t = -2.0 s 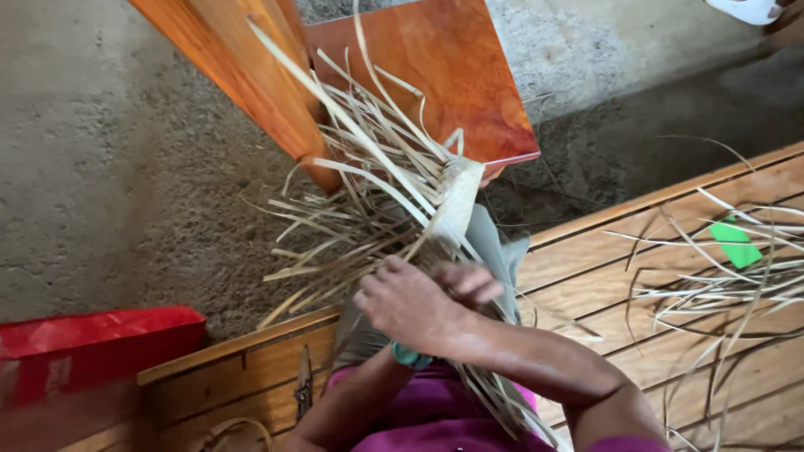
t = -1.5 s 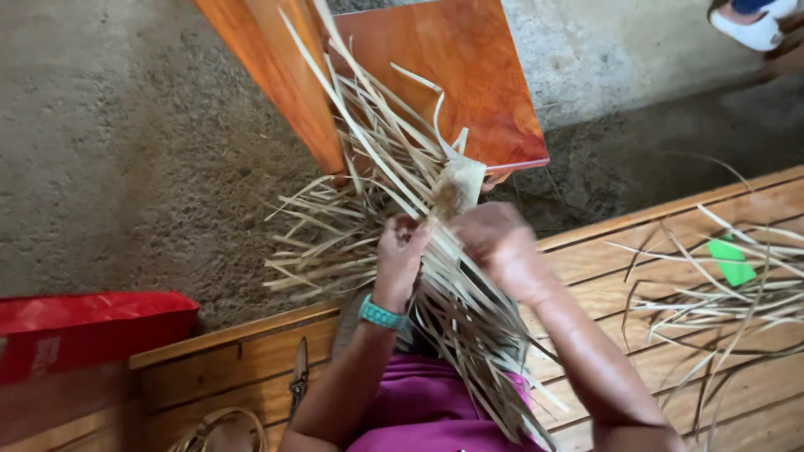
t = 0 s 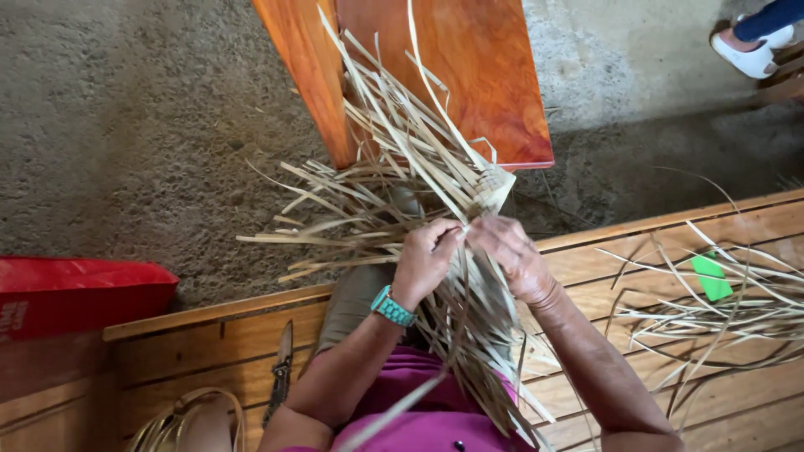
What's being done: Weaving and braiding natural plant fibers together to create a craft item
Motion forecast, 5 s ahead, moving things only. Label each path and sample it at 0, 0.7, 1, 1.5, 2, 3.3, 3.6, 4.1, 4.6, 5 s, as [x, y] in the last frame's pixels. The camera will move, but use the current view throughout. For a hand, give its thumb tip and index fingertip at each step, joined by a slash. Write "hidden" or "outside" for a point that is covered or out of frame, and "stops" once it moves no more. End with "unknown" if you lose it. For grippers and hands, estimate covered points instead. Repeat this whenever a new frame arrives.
partly woven palm-fiber piece with loose strips: [450, 223] [452, 220] [453, 217] [454, 216] [454, 215] [459, 218] [458, 217] [468, 219] stops
left hand: [460, 230]/[465, 224] [469, 235]/[468, 230] [462, 229]/[464, 223] [465, 219]/[465, 221] [463, 222]/[460, 223] [478, 223]/[469, 215] [473, 226]/[463, 223] [481, 222]/[459, 228] [480, 221]/[458, 223] [471, 212]/[466, 214]
right hand: [475, 256]/[464, 243] [467, 226]/[456, 217] [466, 227]/[460, 217] [491, 243]/[474, 228] [472, 203]/[469, 202] [504, 236]/[487, 221] [476, 220]/[473, 217] [482, 209]/[486, 203] [586, 157]/[572, 156] [691, 198]/[664, 198]

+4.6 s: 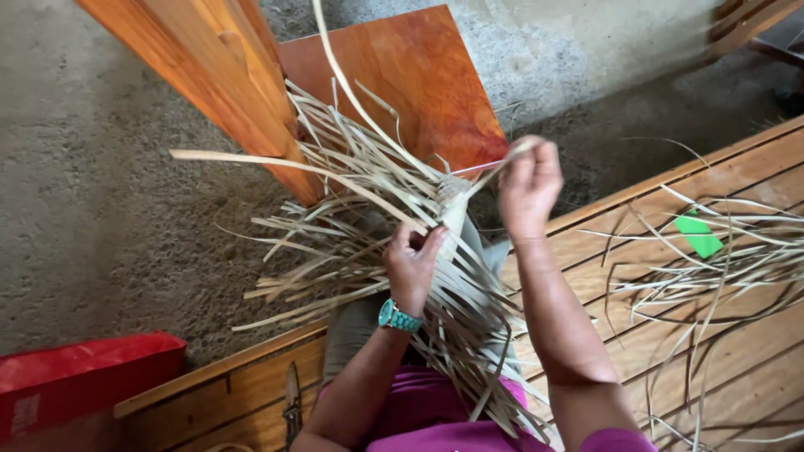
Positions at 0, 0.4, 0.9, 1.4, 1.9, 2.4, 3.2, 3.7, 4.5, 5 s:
left hand: [446, 230]/[427, 235] [438, 223]/[435, 225] [448, 224]/[441, 218] [438, 259]/[437, 252] [428, 265]/[422, 253] [424, 253]/[427, 247] [419, 252]/[428, 247] [432, 249]/[437, 243] [430, 243]/[433, 241] [428, 237]/[435, 234]
right hand: [525, 151]/[512, 152] [607, 175]/[587, 179] [407, 340]/[403, 323] [419, 308]/[422, 280] [430, 301]/[433, 277] [471, 288]/[466, 283] [430, 258]/[423, 251] [448, 277]/[437, 261] [434, 239]/[427, 232] [433, 234]/[436, 239]

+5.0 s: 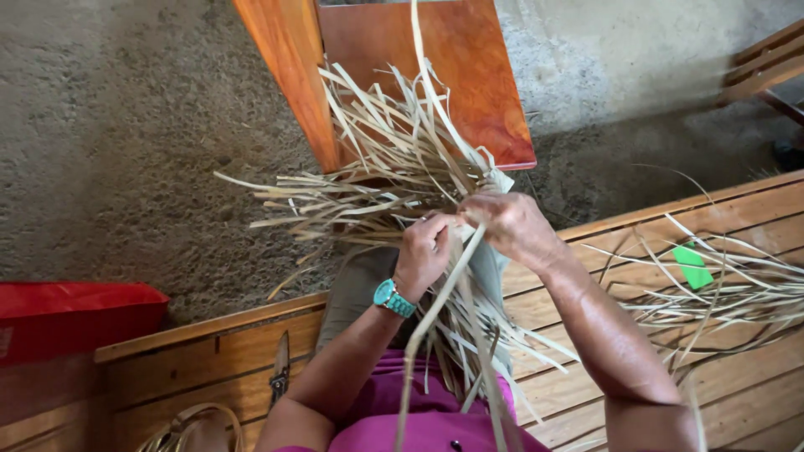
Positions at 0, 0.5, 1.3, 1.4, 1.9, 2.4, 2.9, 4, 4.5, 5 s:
left hand: [452, 226]/[459, 223] [460, 225]/[460, 228] [464, 223]/[464, 220] [462, 222]/[462, 220] [462, 216]/[461, 214] [459, 205]/[455, 218] [470, 229]/[471, 231] [476, 232]/[473, 227] stops
right hand: [463, 222]/[465, 228] [474, 239]/[462, 225] [467, 216]/[470, 216] [466, 211]/[469, 214] [450, 283]/[437, 262] [558, 336]/[557, 344] [474, 227]/[476, 211] [487, 221]/[481, 223] [496, 219]/[494, 216] [495, 224]/[493, 220]

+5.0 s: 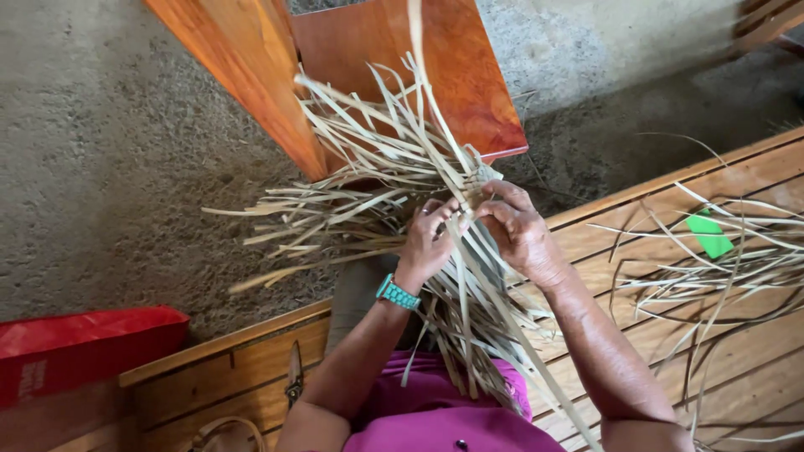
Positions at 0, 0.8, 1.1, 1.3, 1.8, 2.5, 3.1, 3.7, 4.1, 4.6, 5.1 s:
left hand: [467, 220]/[460, 210] [461, 231]/[453, 220] [461, 232]/[451, 229] [467, 234]/[455, 222] [461, 229]/[452, 230] [452, 208]/[448, 228] [448, 233]/[449, 226] [445, 221]/[447, 213] [453, 227]/[455, 223] [455, 227]/[458, 224] [456, 219]/[457, 219]
right hand: [481, 216]/[479, 213] [479, 223]/[469, 212] [466, 229]/[458, 221] [476, 236]/[475, 232] [503, 225]/[521, 223] [484, 215]/[465, 210] [467, 231]/[450, 214] [446, 225]/[462, 229] [467, 231]/[462, 233] [469, 241]/[458, 225] [465, 214]/[468, 212]

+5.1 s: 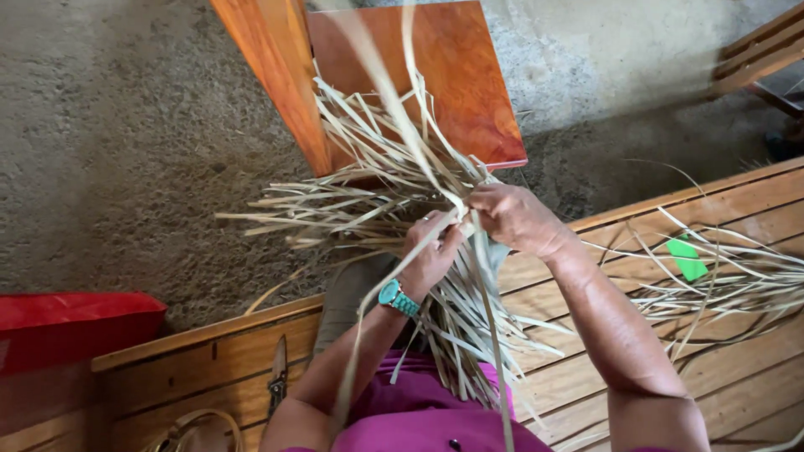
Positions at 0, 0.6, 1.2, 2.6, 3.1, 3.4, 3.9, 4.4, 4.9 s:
partly woven palm-fiber piece with loose strips: [450, 216] [449, 215] [452, 216] [453, 214] [456, 222] [453, 226] [454, 236] [458, 235] [447, 241]
left hand: [461, 223]/[462, 223] [452, 221]/[456, 218] [467, 228]/[461, 231] [464, 224]/[459, 228] [460, 229]/[463, 226] [464, 235]/[468, 229] [507, 279]/[495, 283] [498, 262]/[497, 259] [460, 271]/[443, 246]
right hand: [470, 219]/[473, 217] [472, 233]/[462, 231] [467, 217]/[460, 208] [470, 275]/[461, 265] [538, 260]/[526, 252] [470, 263]/[461, 261] [466, 296]/[461, 299] [479, 290]/[479, 297] [450, 277]/[455, 291]

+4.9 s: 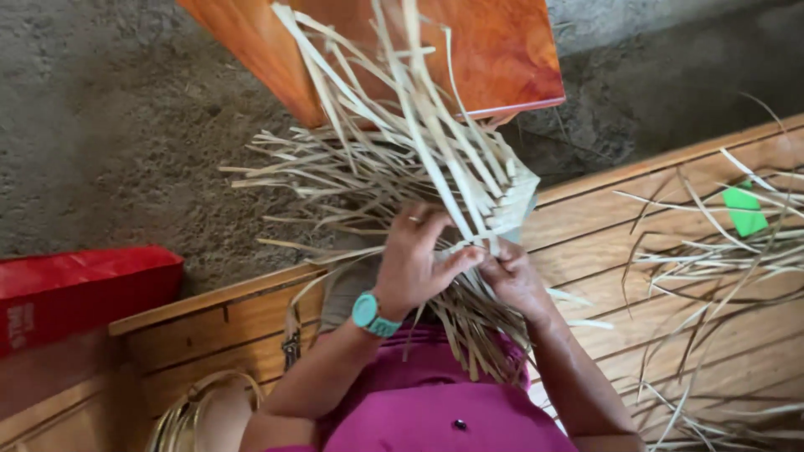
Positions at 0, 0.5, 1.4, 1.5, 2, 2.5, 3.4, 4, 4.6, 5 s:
partly woven palm-fiber piece with loose strips: [465, 213] [470, 209] [477, 199] [473, 198] [469, 211] [467, 215] [467, 212] stops
left hand: [479, 254]/[460, 224] [496, 228]/[487, 216] [470, 204]/[465, 215] [470, 200]/[466, 213] [473, 271]/[469, 265] [482, 243]/[470, 231] [476, 230]/[482, 223] [479, 232]/[482, 220] [485, 226]/[488, 222] [473, 224]/[479, 226]
right hand: [468, 253]/[473, 267] [504, 231]/[492, 214] [532, 268]/[494, 223] [521, 208]/[488, 203] [495, 213]/[485, 205] [510, 228]/[499, 213] [505, 265]/[492, 256] [509, 267]/[488, 238] [500, 212]/[481, 199] [490, 213]/[481, 211]

